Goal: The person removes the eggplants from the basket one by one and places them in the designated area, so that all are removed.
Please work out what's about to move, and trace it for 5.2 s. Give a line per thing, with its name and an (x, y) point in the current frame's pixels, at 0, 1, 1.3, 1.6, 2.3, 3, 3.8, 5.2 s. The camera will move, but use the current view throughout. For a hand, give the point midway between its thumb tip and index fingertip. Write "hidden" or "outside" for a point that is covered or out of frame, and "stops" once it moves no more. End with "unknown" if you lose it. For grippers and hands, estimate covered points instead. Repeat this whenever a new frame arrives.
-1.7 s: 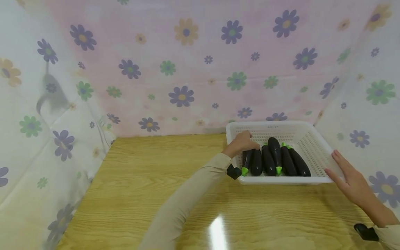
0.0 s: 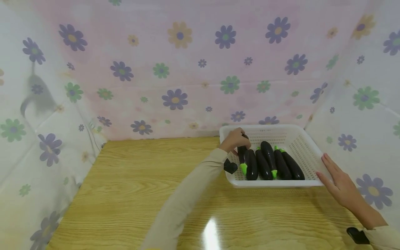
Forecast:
dark purple eggplant: (242, 154) (235, 146) (231, 146) (226, 146) (218, 148) (214, 152) (214, 157) (213, 162)
left hand: (252, 140) (243, 132) (239, 131) (234, 131) (225, 133) (220, 138) (219, 143) (218, 148)

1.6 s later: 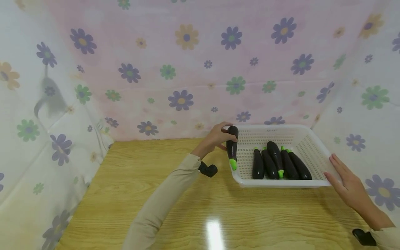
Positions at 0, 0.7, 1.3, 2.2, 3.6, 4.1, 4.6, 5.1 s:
dark purple eggplant: (232, 147) (224, 148) (220, 152) (220, 157) (219, 161) stops
left hand: (240, 132) (231, 133) (226, 138) (224, 143) (223, 149) (225, 150) (224, 150) (222, 149)

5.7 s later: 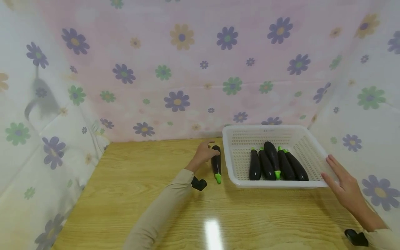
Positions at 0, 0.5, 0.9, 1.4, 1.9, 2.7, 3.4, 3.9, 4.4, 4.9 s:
left hand: (222, 147) (228, 139) (237, 135) (250, 136) (260, 140) (263, 154) (265, 159) (265, 152) (266, 149) (264, 146)

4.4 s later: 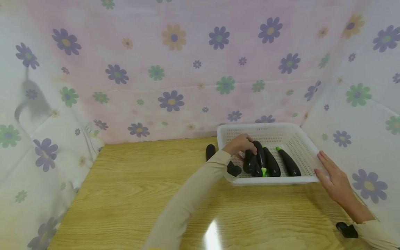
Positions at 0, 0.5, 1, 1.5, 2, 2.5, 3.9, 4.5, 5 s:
dark purple eggplant: (249, 160) (247, 156) (240, 152) (238, 150) (235, 150) (228, 149) (212, 152) (208, 154) (205, 156)
left hand: (260, 147) (258, 144) (251, 140) (249, 136) (245, 135) (237, 135) (220, 139) (215, 141) (211, 143)

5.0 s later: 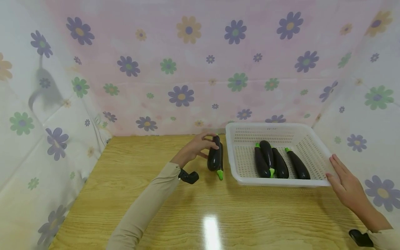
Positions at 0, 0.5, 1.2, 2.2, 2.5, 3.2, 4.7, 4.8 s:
dark purple eggplant: (214, 154) (210, 155) (206, 157) (206, 162) (207, 163) (207, 163) (211, 161) (211, 161)
left hand: (221, 141) (217, 143) (212, 146) (213, 151) (213, 152) (213, 152) (217, 141) (218, 140)

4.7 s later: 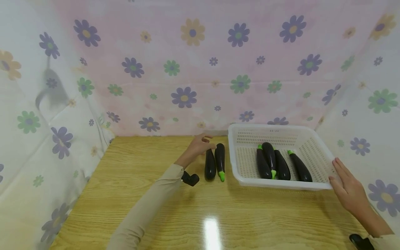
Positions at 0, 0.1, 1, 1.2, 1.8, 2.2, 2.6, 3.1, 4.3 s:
left hand: (219, 142) (220, 141) (244, 137) (249, 136) (260, 136) (263, 138) (266, 144) (267, 151) (275, 154)

